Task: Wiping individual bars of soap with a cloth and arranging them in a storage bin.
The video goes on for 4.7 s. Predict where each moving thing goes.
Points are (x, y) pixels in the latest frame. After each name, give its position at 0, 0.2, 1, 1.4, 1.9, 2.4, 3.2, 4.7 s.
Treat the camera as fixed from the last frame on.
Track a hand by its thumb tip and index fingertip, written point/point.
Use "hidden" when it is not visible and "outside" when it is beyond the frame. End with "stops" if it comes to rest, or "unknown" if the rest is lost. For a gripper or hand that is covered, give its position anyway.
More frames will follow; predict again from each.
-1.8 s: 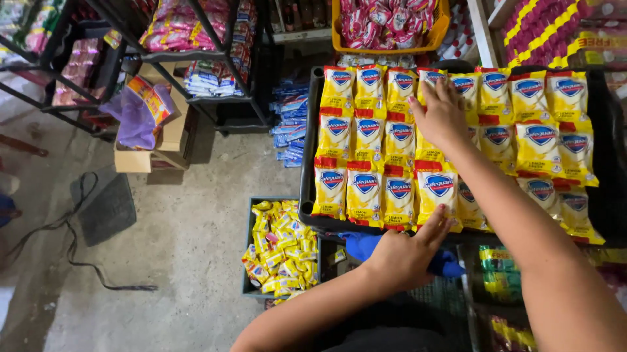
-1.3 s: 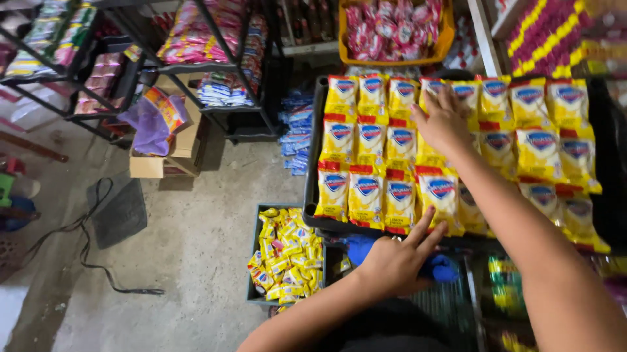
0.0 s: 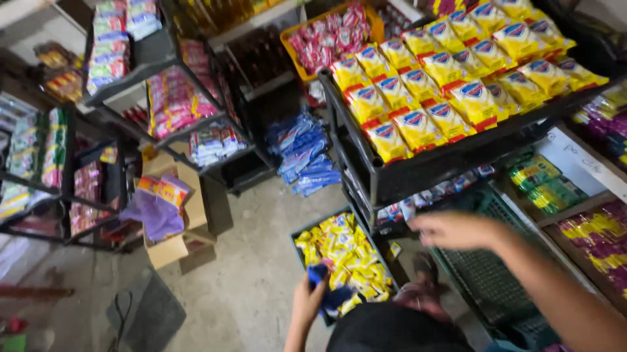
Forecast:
blue cloth: (323, 286) (302, 305) (348, 282) (355, 309) (377, 303) (359, 282) (360, 266) (295, 246)
yellow Safeguard soap packet: hidden hidden hidden hidden hidden (335, 273) (324, 262) (306, 270)
left hand: (326, 279)/(322, 278) (324, 289)/(323, 288) (350, 292)/(348, 280) (371, 331)/(358, 312) (368, 311)/(364, 310) (346, 295)/(347, 298) (321, 264)/(324, 260) (303, 266)/(289, 238)
right hand: (426, 240)/(413, 225) (421, 290)/(401, 279) (353, 307)/(341, 270) (373, 323)/(374, 310) (371, 311)/(364, 296) (357, 301)/(359, 292) (355, 246)/(357, 262) (293, 241)/(306, 244)

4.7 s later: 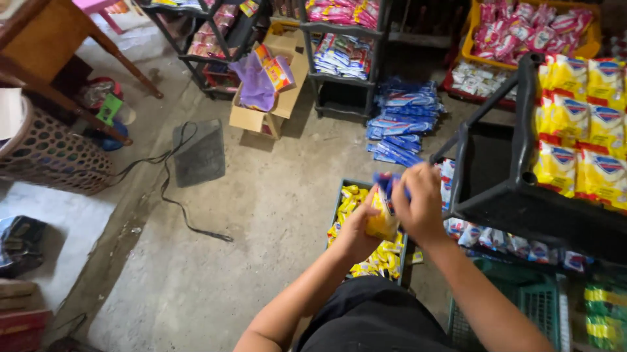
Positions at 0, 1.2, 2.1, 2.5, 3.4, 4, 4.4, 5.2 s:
blue cloth: (391, 187) (226, 284) (216, 342) (259, 296) (315, 266) (327, 218) (335, 256) (344, 261)
yellow Safeguard soap packet: (381, 215) (246, 323) outside outside (235, 252) (292, 208) (303, 208) (333, 200)
left hand: (378, 210)/(379, 177) (280, 322)/(248, 286) (253, 348)/outside (303, 341)/(272, 331) (205, 244)/(215, 203) (296, 192)/(293, 171) (304, 188)/(304, 170) (316, 184)/(323, 169)
right hand: (393, 181)/(402, 193) (260, 272)/(259, 271) (210, 301)/(212, 305) (254, 245)/(247, 253) (337, 213)/(330, 219) (326, 228)/(327, 227) (333, 223)/(333, 224) (365, 218)/(359, 205)

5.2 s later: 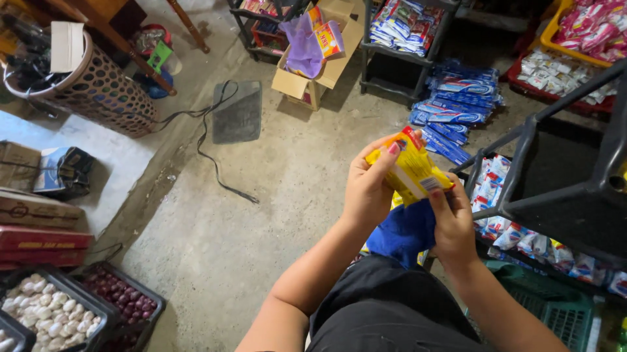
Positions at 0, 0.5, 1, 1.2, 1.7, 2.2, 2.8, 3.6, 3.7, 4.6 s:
blue cloth: (404, 232) (403, 233) (388, 169) (364, 204) (395, 205) (386, 185) (399, 214) (406, 210) (432, 191) (537, 265)
yellow Safeguard soap packet: (409, 166) (391, 163) (387, 198) (388, 185) (383, 198) (368, 165) (362, 167) (385, 200) (404, 200) (583, 194)
left hand: (393, 147)/(401, 133) (371, 157)/(376, 121) (336, 156)/(389, 147) (337, 151)/(401, 149) (333, 167)/(388, 165) (358, 157)/(354, 138) (355, 157)/(342, 136) (360, 169)/(395, 158) (385, 176)/(413, 172) (580, 166)/(577, 158)
right hand: (436, 191)/(429, 178) (427, 176)/(413, 167) (390, 164)/(393, 168) (372, 199)/(365, 191) (378, 160)/(380, 159) (361, 198)/(362, 194) (393, 191)/(397, 182) (399, 175)/(398, 169) (434, 159)/(443, 148) (587, 222)/(598, 220)

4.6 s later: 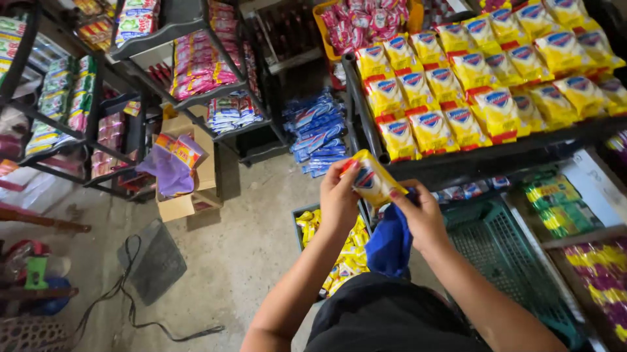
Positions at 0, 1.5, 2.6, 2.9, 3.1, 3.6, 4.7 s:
blue cloth: (390, 244) (408, 225) (355, 279) (343, 267) (346, 260) (348, 249) (338, 270)
yellow Safeguard soap packet: (372, 180) (393, 133) hidden hidden hidden hidden hidden
yellow Safeguard soap packet: hidden hidden hidden hidden (332, 244) (333, 246) (315, 242)
left hand: (354, 167)/(351, 162) (412, 149)/(413, 135) (340, 292)/(332, 294) (330, 272)/(323, 271) (319, 259)/(314, 257) (336, 253)/(332, 247) (306, 239)/(314, 241)
right hand: (389, 195)/(395, 187) (396, 203)/(389, 199) (334, 276)/(335, 260) (325, 264)/(330, 253) (336, 245)/(340, 234) (331, 226)/(326, 225) (329, 246)/(328, 248)

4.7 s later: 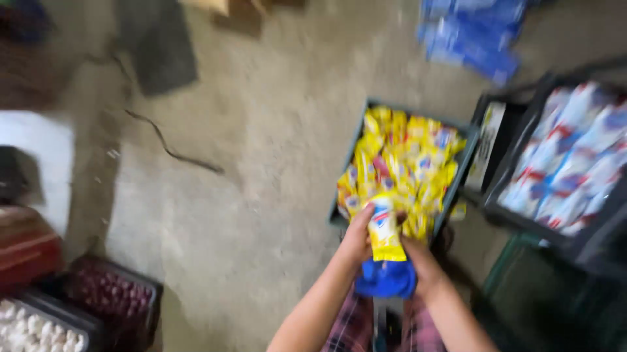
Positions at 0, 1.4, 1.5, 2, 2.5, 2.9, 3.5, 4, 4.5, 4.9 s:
left hand: (370, 204)/(379, 215) outside unknown

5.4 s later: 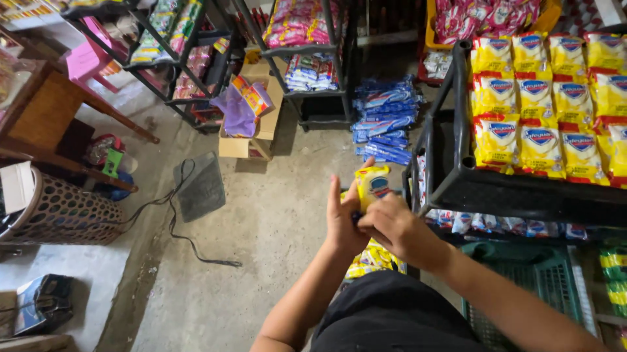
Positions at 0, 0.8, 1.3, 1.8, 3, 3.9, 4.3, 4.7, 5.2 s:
blue cloth: (364, 223) (410, 230) (394, 238) (384, 214) (378, 222) (382, 238) (381, 239) (387, 238) (398, 237)
yellow Safeguard soap packet: (373, 191) (392, 189) (382, 185) (381, 189) (380, 193) (379, 191) (374, 193) (372, 196) (371, 200)
left hand: (330, 178)/(368, 161) (350, 201)/(374, 174) (360, 182)/(377, 164) (349, 182)/(381, 178) (352, 187)/(366, 175) (351, 193)/(359, 174) (347, 191)/(353, 174) stops
right hand: (357, 230)/(358, 226) (403, 187)/(399, 185) (372, 209)/(379, 197) (373, 193)/(376, 193) (365, 210)/(367, 208) (365, 225)/(362, 216) (372, 226)/(367, 218) (377, 233)/(367, 221) (393, 203)/(376, 190)

